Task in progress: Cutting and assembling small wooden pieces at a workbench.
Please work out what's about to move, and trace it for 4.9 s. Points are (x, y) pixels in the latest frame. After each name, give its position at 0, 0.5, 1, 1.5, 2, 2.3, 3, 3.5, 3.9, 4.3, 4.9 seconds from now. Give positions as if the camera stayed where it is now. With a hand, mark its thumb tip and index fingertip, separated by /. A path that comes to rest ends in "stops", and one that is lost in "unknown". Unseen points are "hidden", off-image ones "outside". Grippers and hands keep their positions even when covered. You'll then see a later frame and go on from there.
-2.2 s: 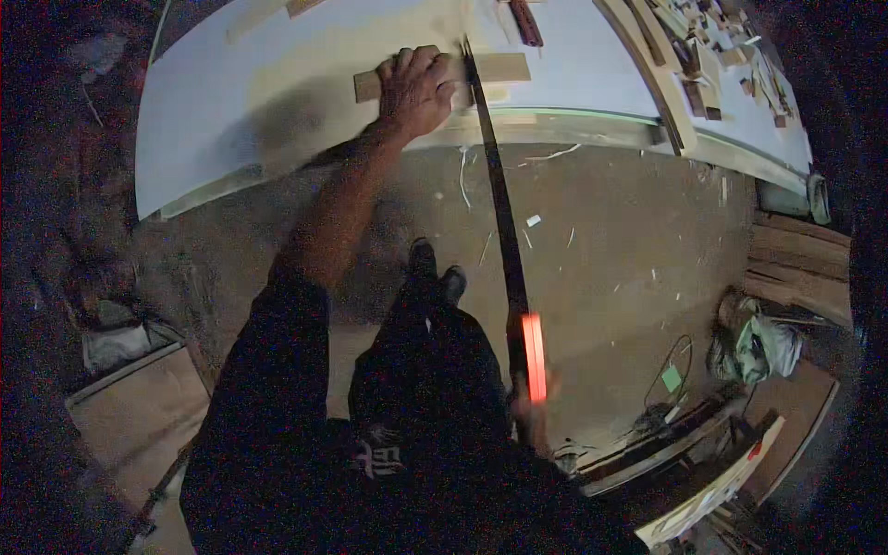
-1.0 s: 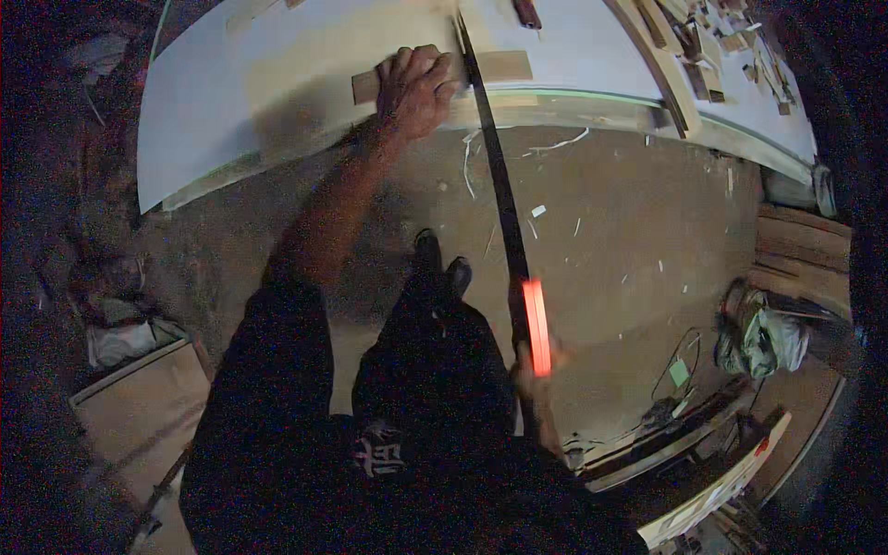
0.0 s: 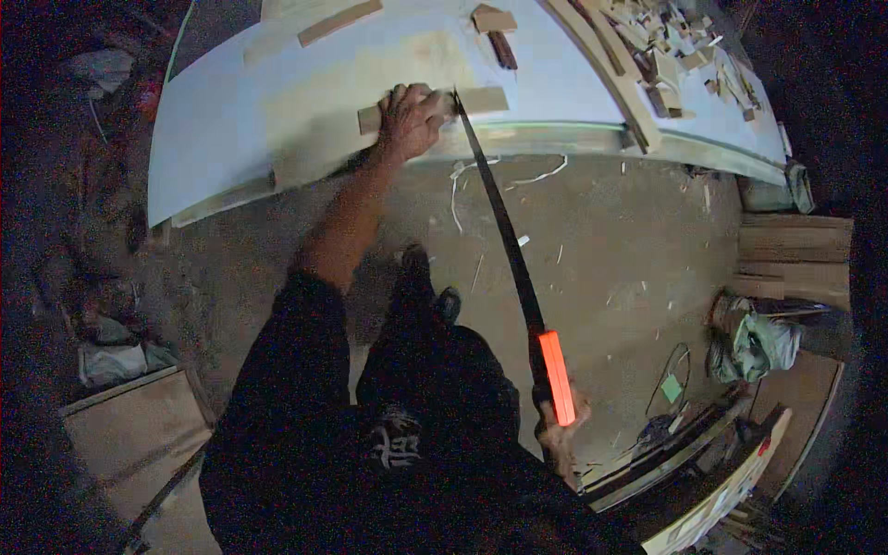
hand saw with orange handle: (524, 284) (540, 172) (532, 138) (564, 70) (539, 45) (544, 58) (542, 47) stops
long flat wooden strip: (434, 108) (412, 59) (392, 9) (373, 62) (361, 40) (353, 39) (352, 26) (351, 15) stops
small rectangular wooden piece: hidden hidden hidden hidden hidden hidden (431, 37) (457, 41) (458, 44) (434, 46) (434, 49)
reddish-brown sanding stick: (501, 49) (501, 49) (501, 49) (501, 49) (501, 49) (501, 49) (501, 49) (501, 49) (501, 49) (502, 44) (470, 44)
left hand: (439, 121)/(436, 99) (430, 90)/(425, 65) (414, 36)/(408, 19) (386, 89)/(379, 72) (387, 68)/(381, 52) (388, 62)/(395, 48) (404, 59)/(409, 46) (435, 34)/(432, 24) (443, 35)/(448, 36) (435, 57)/(434, 39) (424, 57)/(430, 37)
right hand: (538, 406)/(547, 393) (574, 305)/(586, 293) (553, 250)/(564, 239) (569, 130)/(587, 112) (564, 120)/(567, 79) (569, 133)/(559, 90) (438, 48)/(460, 42) (463, 50)/(463, 45) (461, 63)/(462, 50) (494, 65)/(510, 48) (470, 57)/(464, 35)

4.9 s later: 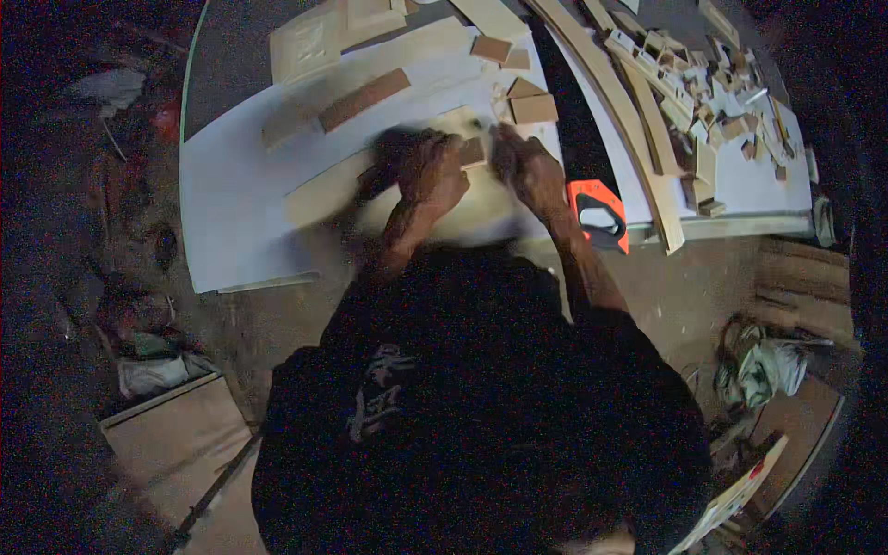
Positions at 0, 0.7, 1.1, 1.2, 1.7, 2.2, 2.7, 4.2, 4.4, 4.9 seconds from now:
small rectangular wooden piece: (468, 153) (466, 153) (458, 149) (453, 149) (464, 149) (444, 140) (444, 155) (463, 173) (451, 162) (458, 174)
reddish-brown sanding stick: (506, 143) (487, 147) (507, 146) (522, 131) (502, 142) (489, 143) (498, 118) (494, 151) (502, 145) (472, 151)
left hand: (458, 162)/(463, 138) (459, 170)/(460, 154) (436, 157)/(438, 136) (441, 155)/(440, 134) (470, 163)/(456, 147) (442, 130)/(438, 121) (449, 159)/(452, 144) (446, 141)/(456, 169) (438, 143)/(456, 161) (450, 158)/(462, 160)
right hand: (505, 159)/(500, 131) (499, 161)/(487, 146) (507, 157)/(503, 140) (513, 150)/(514, 140) (512, 159)/(497, 141) (503, 161)/(496, 130) (487, 158)/(479, 118) (505, 160)/(495, 127) (506, 165)/(501, 126) (484, 177)/(467, 140)

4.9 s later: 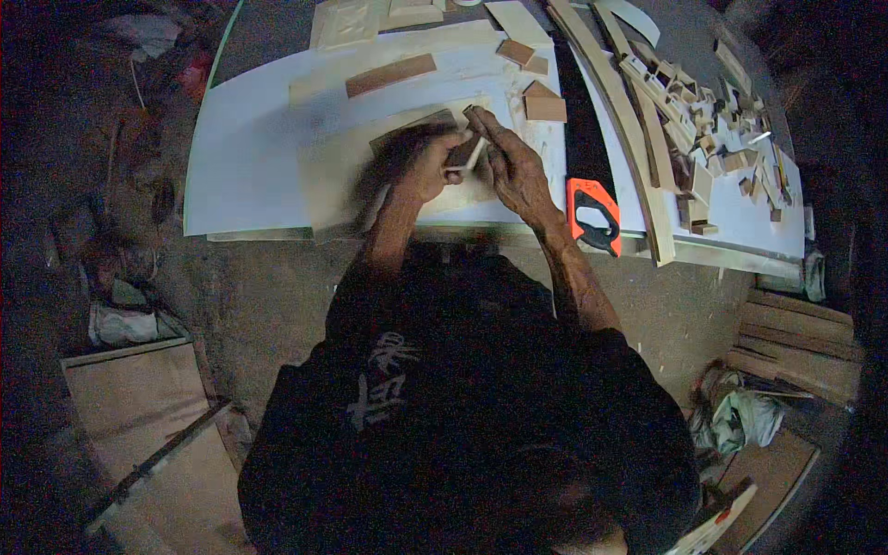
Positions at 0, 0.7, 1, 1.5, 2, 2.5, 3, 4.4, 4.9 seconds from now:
long flat wooden strip: (409, 135) (409, 135) (409, 135) hidden hidden hidden hidden (426, 120) (431, 126)
small rectangular wooden piece: (466, 153) (456, 128) (461, 116) (449, 103) (462, 106) (464, 126) (461, 123) (484, 139) (484, 139)
reddish-brown sanding stick: (484, 126) (490, 113) (500, 98) (529, 95) (490, 95) (491, 127) (481, 141) (536, 129) (486, 113)
left hand: (461, 136)/(472, 140) (427, 122)/(449, 127) (433, 122)/(457, 128) (445, 113)/(446, 111) (420, 125)/(440, 119) (447, 124)/(459, 127) (441, 125)/(451, 122) (439, 133)/(438, 105) (442, 133)/(441, 118)
right hand: (491, 154)/(481, 113) (498, 150)/(483, 120) (497, 135)/(483, 103) (521, 104)/(528, 76) (499, 117)/(491, 84) (516, 132)/(503, 99) (514, 142)/(498, 120) (532, 142)/(542, 116) (487, 137)/(481, 103)

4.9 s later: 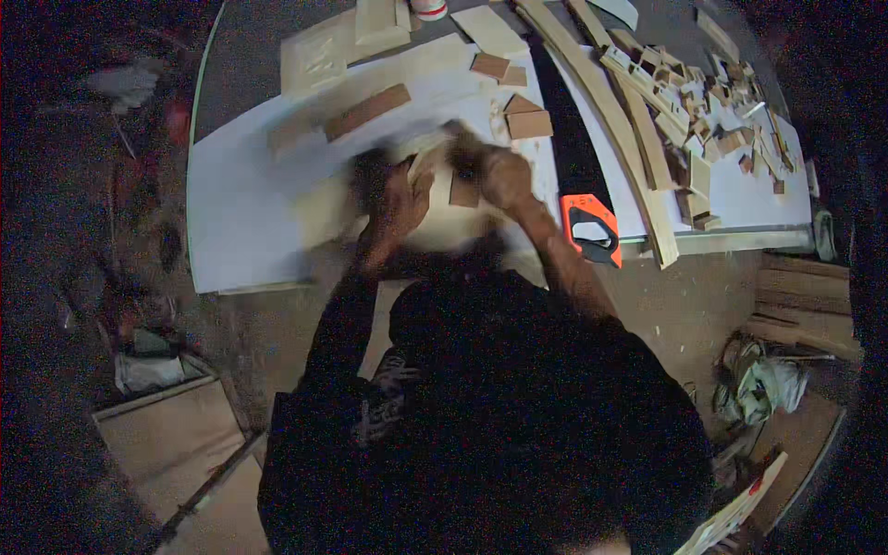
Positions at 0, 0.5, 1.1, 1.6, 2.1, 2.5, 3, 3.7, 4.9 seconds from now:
long flat wooden strip: (413, 166) (423, 155) (433, 161) (440, 166) (430, 182) (431, 187) (423, 189) (399, 190) hidden
reddish-brown sanding stick: (468, 143) (505, 130) (498, 117) (501, 122) (511, 144) (511, 155) (513, 155) (525, 161) hidden
small rectangular wooden piece: (529, 125) (529, 125) (529, 125) (529, 125) (529, 125) (529, 125) (529, 125) (529, 125) (487, 160)
left hand: (427, 169)/(424, 152) (426, 169)/(425, 133) (441, 175)/(439, 132) (452, 180)/(442, 137) (449, 195)/(445, 141) (449, 196)/(448, 149) (450, 193)/(449, 145) (416, 204)/(401, 166) (485, 143)/(481, 125)
right hand: (472, 167)/(460, 133) (495, 141)/(497, 121) (478, 134)/(475, 140) (487, 142)/(481, 143) (509, 152)/(503, 137) (475, 157)/(472, 152) (463, 166)/(468, 164) (468, 170)/(498, 137) (500, 145)/(490, 143)

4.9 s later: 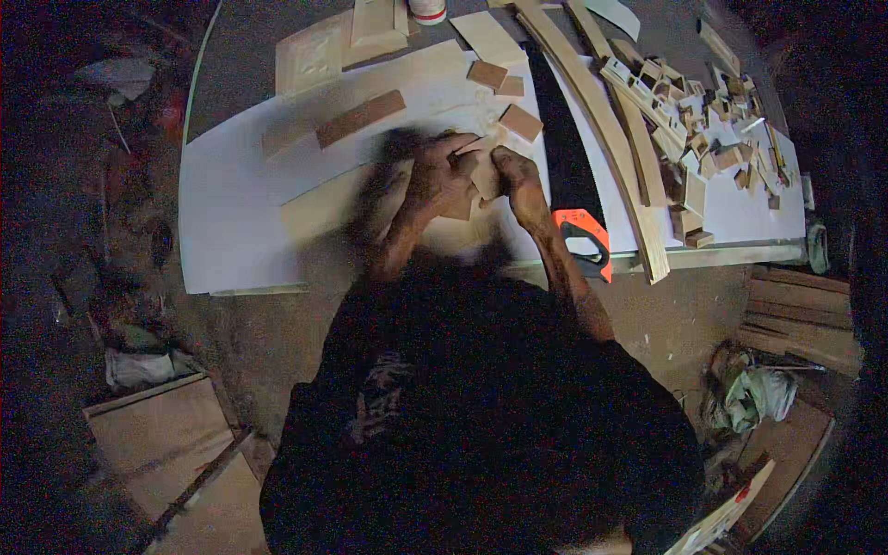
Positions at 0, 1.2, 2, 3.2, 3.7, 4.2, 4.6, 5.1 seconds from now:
reddish-brown sanding stick: hidden (509, 168) (536, 153) (444, 87) (436, 70) (517, 74) (517, 46) (421, 88)
small rectangular wooden piece: (480, 172) (408, 184) (386, 160) (411, 97) (437, 104) (415, 79) (405, 75) (401, 60)
left hand: (479, 156)/(475, 138) (398, 160)/(410, 160) (388, 150)/(400, 143) (431, 99)/(428, 84) (429, 94)/(445, 98) (421, 78)/(439, 73) (391, 64)/(405, 55) (387, 60)/(404, 49)
right hand: (494, 158)/(484, 154) (471, 201)/(448, 176) (524, 163)/(533, 134) (456, 109)/(453, 76) (452, 98)/(449, 57) (510, 104)/(487, 57) (534, 83)/(516, 33) (479, 84)/(466, 54)

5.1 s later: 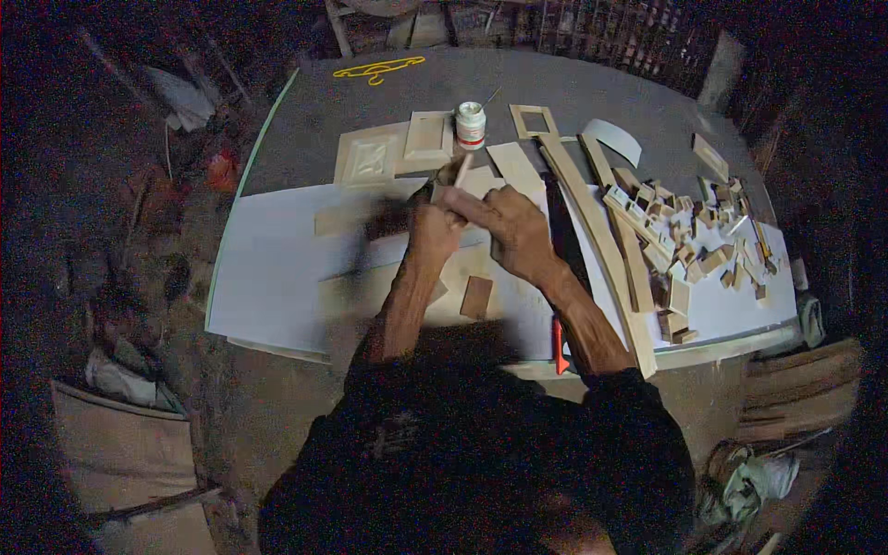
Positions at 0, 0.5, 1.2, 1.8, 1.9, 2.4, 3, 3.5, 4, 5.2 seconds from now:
reddish-brown sanding stick: (465, 205) (490, 179) (525, 159) (465, 182) (509, 174) (490, 180) (504, 143) (498, 145) (497, 164) (472, 184)
small rectangular wooden piece: (457, 180) (462, 187) (482, 186) (464, 185) (464, 184) (470, 181) (480, 190) (479, 185) (469, 179) (456, 182)
left hand: (445, 178)/(458, 171) (458, 182)/(476, 175) (478, 194)/(464, 183) (473, 195)/(472, 179) (467, 195)/(473, 177) (476, 187)/(478, 171) (504, 205)/(513, 191) (504, 203)/(517, 195) (477, 193)/(473, 183) (470, 193)/(469, 181)
right hand: (508, 207)/(502, 182) (511, 211)/(496, 175) (528, 167)/(538, 139) (509, 211)/(485, 171) (519, 209)/(500, 168) (528, 205)/(509, 177) (507, 193)/(496, 173) (498, 193)/(488, 174) (504, 201)/(499, 165) (490, 218)/(469, 179)

